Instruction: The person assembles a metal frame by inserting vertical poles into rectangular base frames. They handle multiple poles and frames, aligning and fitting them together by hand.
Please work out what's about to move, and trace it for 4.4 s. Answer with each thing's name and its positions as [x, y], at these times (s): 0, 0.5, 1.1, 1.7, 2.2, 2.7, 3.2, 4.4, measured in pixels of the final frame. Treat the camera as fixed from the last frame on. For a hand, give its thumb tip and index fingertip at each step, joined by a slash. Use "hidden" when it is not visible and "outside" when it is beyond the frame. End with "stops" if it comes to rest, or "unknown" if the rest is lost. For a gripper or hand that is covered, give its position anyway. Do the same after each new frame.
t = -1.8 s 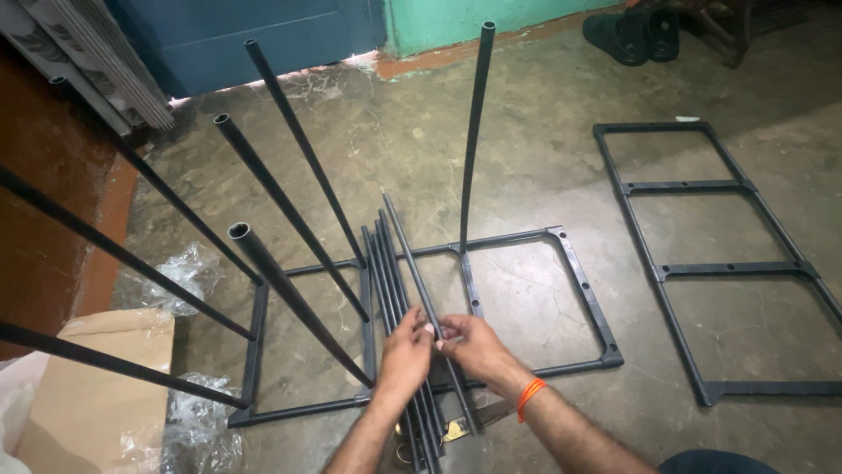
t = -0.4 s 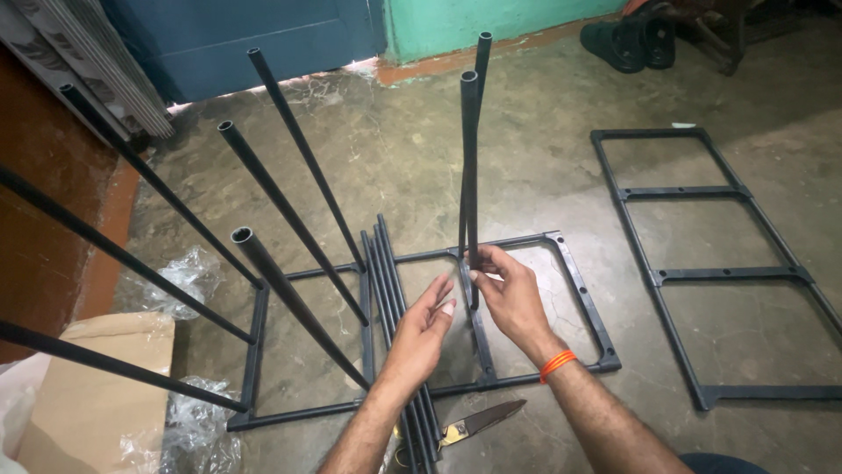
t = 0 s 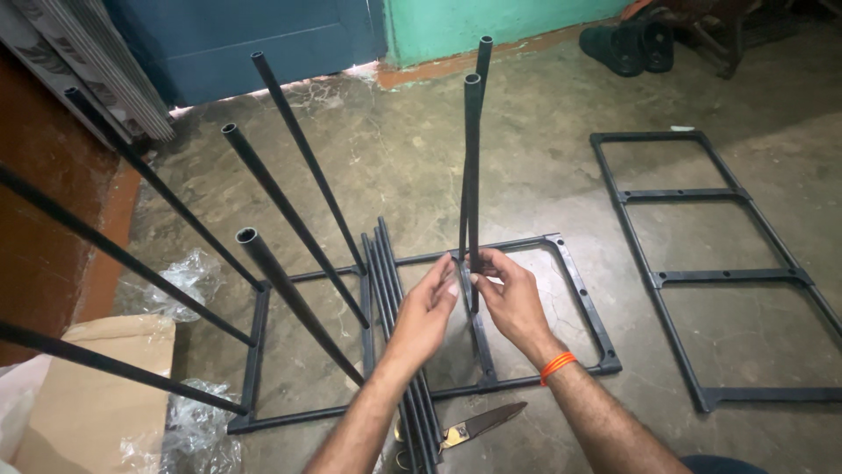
black metal pole: [474, 192] [476, 187] [493, 191] [505, 203] [501, 200] [501, 200] [480, 205] [491, 200]
left hand: [452, 290]/[447, 254] [491, 202]/[479, 175] [504, 111]/[517, 134] [522, 124]/[521, 175] [520, 117]/[508, 166] [512, 123]/[501, 178] [499, 157]/[503, 157] [420, 354]/[419, 333]
right hand: [472, 276]/[469, 255] [473, 275]/[472, 251] [477, 274]/[479, 257] [478, 281]/[482, 264] [473, 276]/[474, 250] [471, 275]/[471, 254] [472, 271]/[473, 250] [457, 332]/[461, 332]

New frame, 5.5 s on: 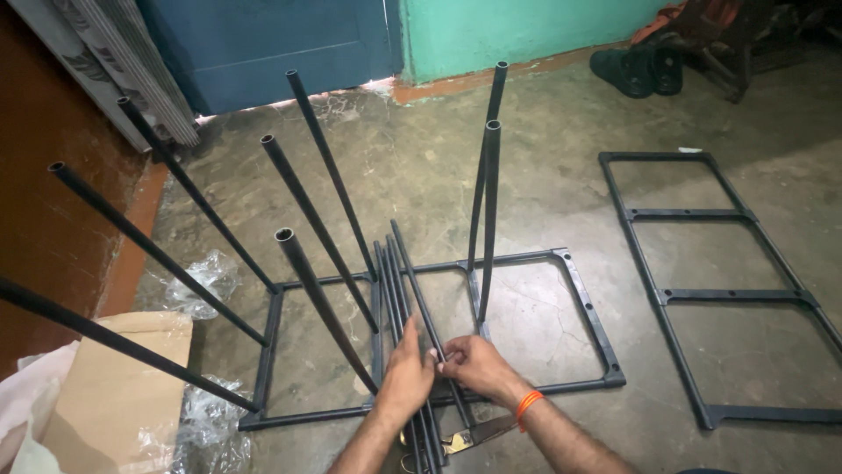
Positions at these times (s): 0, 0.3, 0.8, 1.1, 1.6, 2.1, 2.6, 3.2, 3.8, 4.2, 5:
black metal pole: [432, 329] [435, 298] [433, 260] [451, 261] [479, 260] [487, 264] [502, 269] [517, 273] [527, 281] [537, 292] [535, 293]
left hand: [430, 353]/[410, 315] [435, 331]/[425, 312] [448, 286]/[444, 270] [451, 240]/[451, 223] [486, 206]/[493, 205] [497, 210]/[502, 206] [531, 217]/[528, 212] [556, 228]/[556, 219] [573, 242]/[574, 231] [591, 260]/[592, 248] [595, 263]/[596, 253]
right hand: [441, 369]/[442, 361] [450, 355]/[450, 338] [478, 347]/[475, 322] [493, 358]/[487, 335] [495, 352]/[491, 340] [494, 348]/[489, 337] [494, 337]/[486, 322] [492, 353]/[492, 339] [495, 356]/[494, 337] [490, 348]/[482, 315] [495, 349]/[486, 313]

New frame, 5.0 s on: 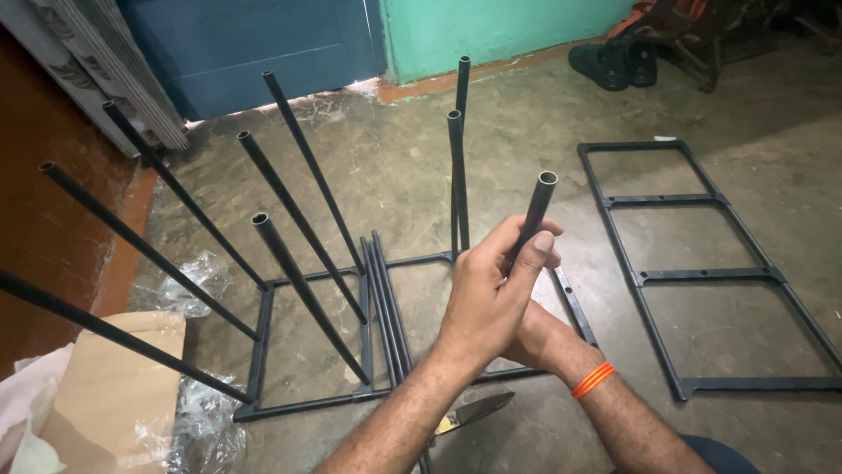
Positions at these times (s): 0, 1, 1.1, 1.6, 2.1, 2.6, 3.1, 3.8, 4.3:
black metal pole: [507, 274] [501, 273] [498, 272] [496, 259] [470, 225] [473, 228] [469, 225] [475, 232] [474, 230]
black rectangular base frame: [418, 325] [418, 325] [418, 325] [413, 316] [408, 298] stops
left hand: [550, 238]/[554, 231] [539, 232]/[546, 233] [533, 230]/[542, 232] [530, 212]/[537, 219] [490, 168]/[495, 190] [506, 172]/[498, 207] [495, 162]/[486, 203] [517, 136]/[494, 192] [491, 143]/[486, 193]
right hand: [475, 332]/[466, 298] [475, 330]/[464, 300] [476, 330]/[467, 309] [479, 313]/[473, 309] [461, 296]/[464, 288] [460, 302]/[468, 295] [466, 293]/[459, 277] [467, 289]/[468, 280] [464, 289]/[463, 272]

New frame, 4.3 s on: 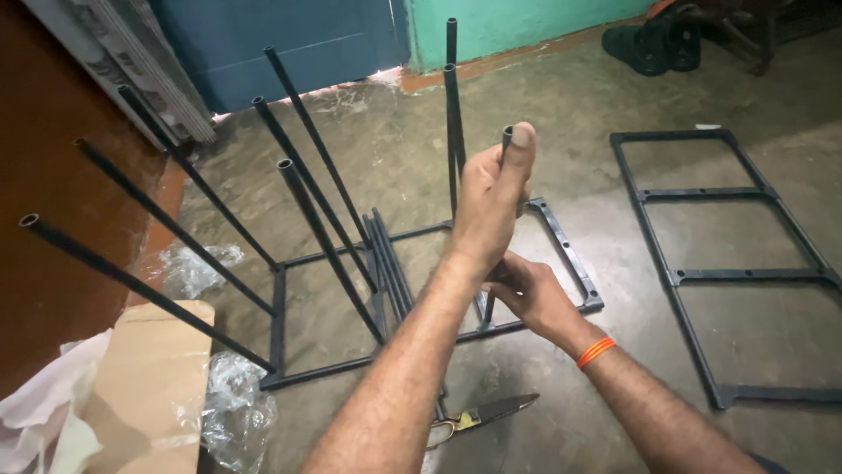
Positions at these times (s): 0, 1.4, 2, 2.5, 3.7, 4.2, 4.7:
black metal pole: hidden hidden [407, 297] [412, 299] [418, 293] [425, 309] [425, 294]
left hand: [517, 135]/[511, 188] [473, 299]/[459, 261] [427, 361]/[405, 362] [430, 366]/[413, 364] [435, 359]/[430, 361] stops
right hand: [486, 288]/[485, 269] [485, 289]/[487, 274] [495, 324]/[506, 308] [449, 372]/[454, 356] [440, 391]/[444, 382] [436, 397]/[435, 381] [448, 377]/[448, 371]

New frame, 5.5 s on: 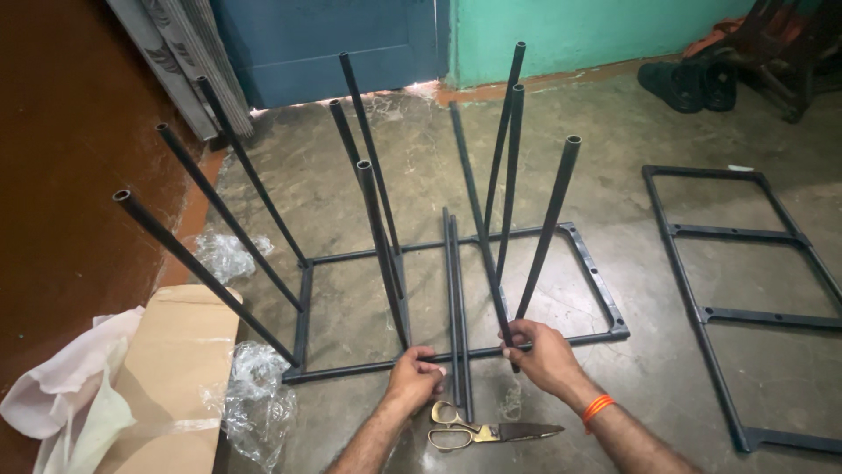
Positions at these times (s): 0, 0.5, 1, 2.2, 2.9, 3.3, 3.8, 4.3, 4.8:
black metal pole: [483, 237] [502, 267] [651, 227] [675, 204] [675, 193] [687, 196] [696, 171] [660, 158] [619, 162]
left hand: [442, 372]/[434, 353] [444, 372]/[434, 357] [441, 375]/[429, 352] [547, 347]/[556, 330] [557, 377]/[544, 347] [571, 345]/[550, 300] [551, 345]/[546, 316] [551, 334]/[546, 316] [551, 331]/[545, 314]
right hand: [506, 353]/[503, 336] [534, 343]/[530, 331] [552, 334]/[554, 329] [575, 306]/[583, 300] [582, 298]/[586, 291] [588, 292]/[595, 284] [597, 253]/[605, 246] [595, 222]/[601, 217] [585, 220]/[589, 214]

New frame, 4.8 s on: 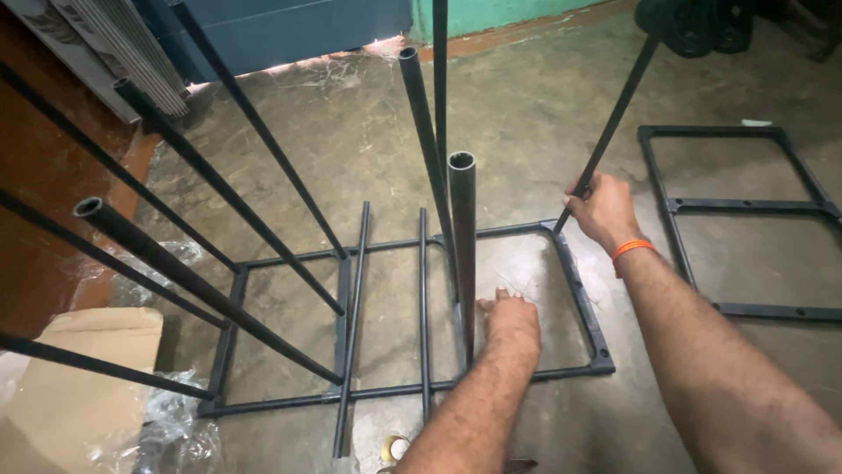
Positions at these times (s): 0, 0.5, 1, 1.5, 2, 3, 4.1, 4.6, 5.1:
black metal pole: [609, 129] [602, 119] [610, 93] [607, 102] stops
black metal pole: [425, 316] [425, 316] [425, 316] [425, 316] [425, 316] [425, 316] [431, 290] [420, 220] [422, 174]
left hand: [529, 331]/[524, 309] [529, 347]/[520, 314] [527, 342]/[520, 319] [532, 332]/[537, 327] [474, 371]/[512, 337] [421, 342]/[415, 306] [451, 366]/[437, 343] [462, 352]/[442, 323] [482, 345]/[454, 305]
right hand: [568, 201]/[573, 193] [565, 207]/[570, 201] [561, 221]/[576, 197] [545, 282]/[549, 264] [500, 306]/[484, 285] [493, 335]/[491, 325] [490, 333]/[481, 336] [486, 322]/[489, 321] [491, 311]/[489, 308]

